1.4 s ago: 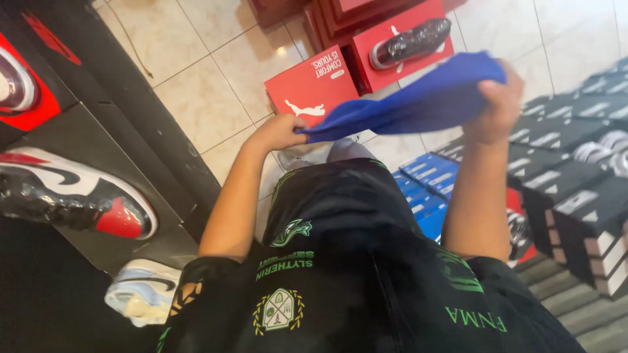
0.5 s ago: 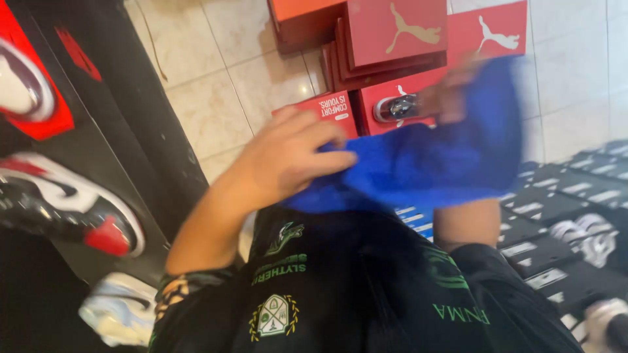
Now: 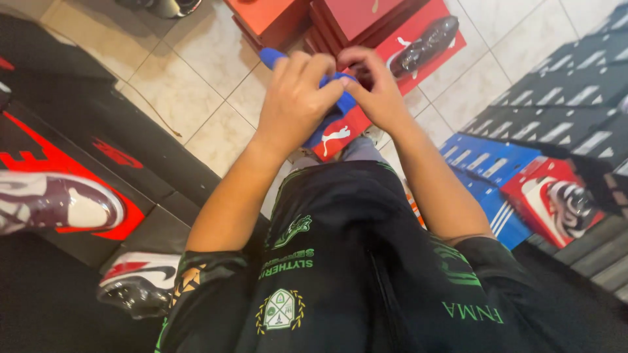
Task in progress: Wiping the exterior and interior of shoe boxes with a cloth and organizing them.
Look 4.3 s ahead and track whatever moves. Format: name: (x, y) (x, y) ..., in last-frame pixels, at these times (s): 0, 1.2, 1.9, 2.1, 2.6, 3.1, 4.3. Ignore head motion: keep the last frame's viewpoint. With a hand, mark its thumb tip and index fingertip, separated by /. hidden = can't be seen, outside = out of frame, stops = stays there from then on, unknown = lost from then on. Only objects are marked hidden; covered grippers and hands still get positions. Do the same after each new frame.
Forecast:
blue cleaning cloth: (332, 96) (340, 127) (350, 163) (348, 167) (343, 138) (341, 139) (340, 125)
red Puma shoe box printed COMFORT IS YOURS: (339, 129) (339, 129) (339, 129) (339, 129) (295, 115) (289, 120) (303, 122)
left hand: (346, 78)/(331, 84) (310, 171)/(316, 165) (329, 178)/(307, 184) (328, 178)/(318, 191) (321, 175)/(308, 177) (313, 173)/(298, 168) (303, 168)/(300, 166)
right hand: (340, 77)/(341, 63) (378, 151)/(373, 148) (366, 159)/(380, 138) (360, 163)/(378, 139) (364, 154)/(365, 140) (332, 152)/(333, 134) (335, 145)/(334, 126)

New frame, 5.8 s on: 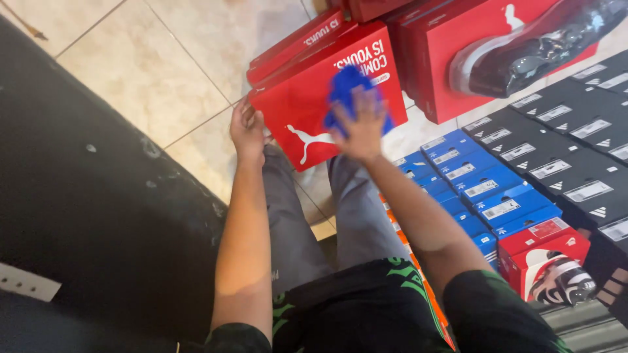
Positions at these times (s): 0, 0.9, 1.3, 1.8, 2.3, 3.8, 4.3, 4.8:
blue cleaning cloth: (355, 98) (298, 71) (337, 92) (281, 121) (323, 89) (360, 48) (369, 72) (374, 93)
red Puma shoe box printed COMFORT IS YOURS: (329, 98) (311, 100) (311, 100) (311, 100) (315, 99) (299, 92) (304, 94) (304, 85)
left hand: (260, 109)/(247, 97) (233, 113)/(240, 100) (221, 127)/(223, 121) (222, 121)/(222, 115) (263, 118)/(245, 104) (254, 110)/(232, 98) (255, 115)/(231, 107) (255, 111)/(233, 104)
right hand: (330, 128)/(332, 103) (273, 103)/(272, 70) (315, 115)/(318, 91) (261, 152)/(255, 127) (295, 114)/(298, 85) (355, 26)/(354, 20) (367, 53)/(361, 46) (375, 78)/(368, 79)

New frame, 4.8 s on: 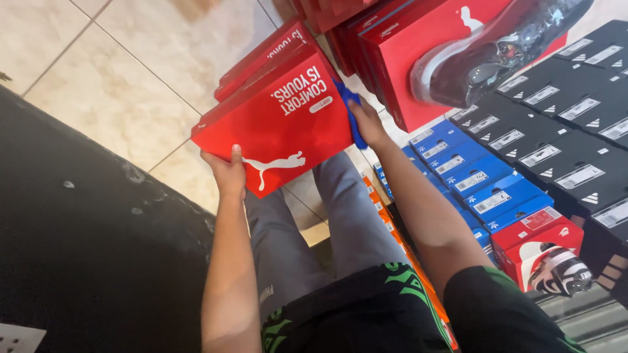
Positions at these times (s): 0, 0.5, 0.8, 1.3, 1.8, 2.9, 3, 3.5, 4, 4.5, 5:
blue cleaning cloth: (351, 113) (339, 91) (336, 75) (356, 135) (295, 194) (331, 168) (307, 184) (352, 156) (301, 189) (299, 182) (334, 131)
red Puma shoe box printed COMFORT IS YOURS: (277, 122) (279, 122) (280, 122) (277, 128) (294, 128) (288, 134) (289, 133) (285, 137) (289, 123) (284, 119) (284, 120)
left hand: (234, 146)/(211, 141) (238, 143)/(208, 139) (238, 144)/(207, 139) (238, 144)/(207, 140) (254, 141)/(221, 135) (253, 146)/(225, 144) (253, 147)/(225, 145) (251, 146)/(223, 143) (254, 144)/(224, 142) (250, 138)/(219, 137) (253, 139)/(221, 137)
right hand: (350, 99)/(344, 98) (329, 81)/(328, 73) (320, 62)/(320, 54) (357, 122)/(351, 118) (326, 160)/(305, 150) (330, 145)/(312, 144) (310, 155)/(293, 153) (344, 138)/(326, 140) (300, 165)/(286, 168) (284, 162)/(273, 168) (337, 138)/(339, 127)

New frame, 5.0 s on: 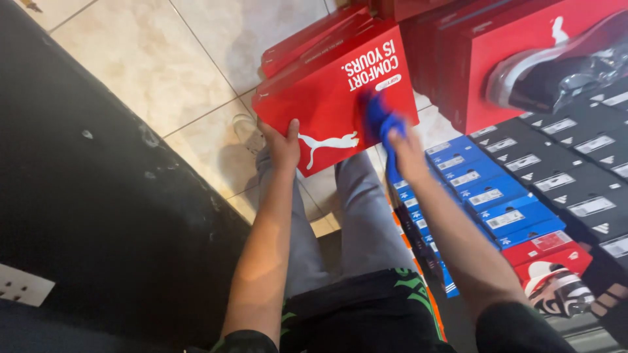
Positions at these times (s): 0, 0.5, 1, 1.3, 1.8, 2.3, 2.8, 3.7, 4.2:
blue cleaning cloth: (383, 123) (291, 68) (330, 35) (278, 71) (281, 64) (356, 19) (324, 38) (348, 12) (327, 52)
left hand: (294, 118)/(262, 110) (292, 120)/(262, 110) (290, 119)/(260, 109) (292, 116)/(261, 110) (290, 117)/(258, 110) (286, 117)/(256, 108) (286, 120)/(256, 109) (285, 121)/(256, 108) (280, 120)/(256, 107)
right hand: (388, 129)/(385, 120) (244, 89)/(265, 81) (284, 56)/(319, 53) (241, 93)/(255, 83) (245, 88)/(265, 84) (317, 36)/(341, 29) (285, 59)/(314, 55) (331, 33)/(339, 11) (307, 92)/(309, 64)

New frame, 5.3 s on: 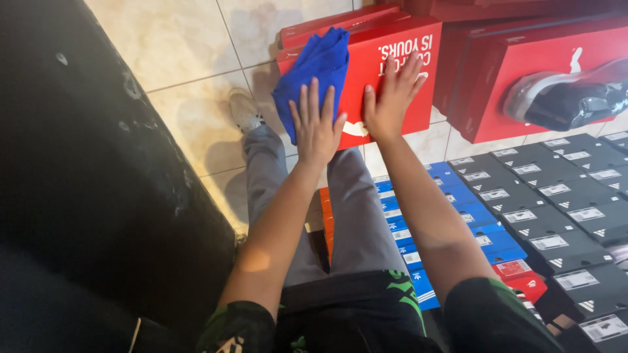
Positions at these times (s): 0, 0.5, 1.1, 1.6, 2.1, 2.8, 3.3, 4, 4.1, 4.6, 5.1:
blue cleaning cloth: (312, 78) (286, 124) (289, 135) (277, 89) (282, 59) (273, 58) (280, 89) (281, 89) (278, 64) (277, 101) (266, 65)
left hand: (345, 114)/(331, 86) (292, 126)/(284, 122) (296, 139)/(295, 132) (280, 93)/(283, 83) (272, 75)/(271, 62) (266, 59)/(268, 56) (282, 79)/(284, 75) (278, 88)/(281, 82) (276, 63)/(278, 57) (305, 110)/(278, 101) (263, 78)/(252, 79)
right hand: (366, 82)/(390, 53) (367, 89)/(391, 59) (367, 90)/(390, 59) (367, 91)/(391, 59) (367, 91)/(391, 59) (367, 89)/(391, 58) (365, 87)/(388, 56) (365, 88)/(389, 58) (367, 87)/(391, 57) (362, 95)/(384, 67) (464, 59)/(464, 43)

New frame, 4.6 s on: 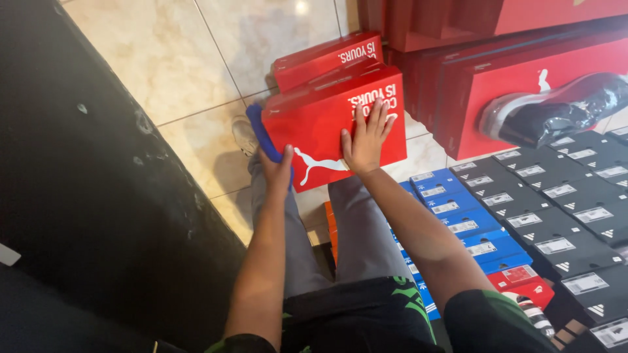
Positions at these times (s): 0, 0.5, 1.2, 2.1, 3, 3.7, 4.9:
blue cleaning cloth: (267, 139) (252, 112) (431, 214) (395, 224) (375, 207) (404, 211) (410, 193)
red Puma shoe box printed COMFORT IS YOURS: (336, 127) (345, 125) (419, 192) (393, 180) (394, 179) (387, 180) (387, 187)
left hand: (292, 145)/(268, 138) (249, 125)/(241, 124) (428, 227)/(422, 208) (341, 219)/(336, 210) stops
right hand: (342, 127)/(358, 102) (423, 96)/(423, 81) (482, 238)/(478, 213) (397, 252)/(387, 231) (357, 233)/(353, 210) (400, 235)/(389, 212) (404, 215)/(398, 193)

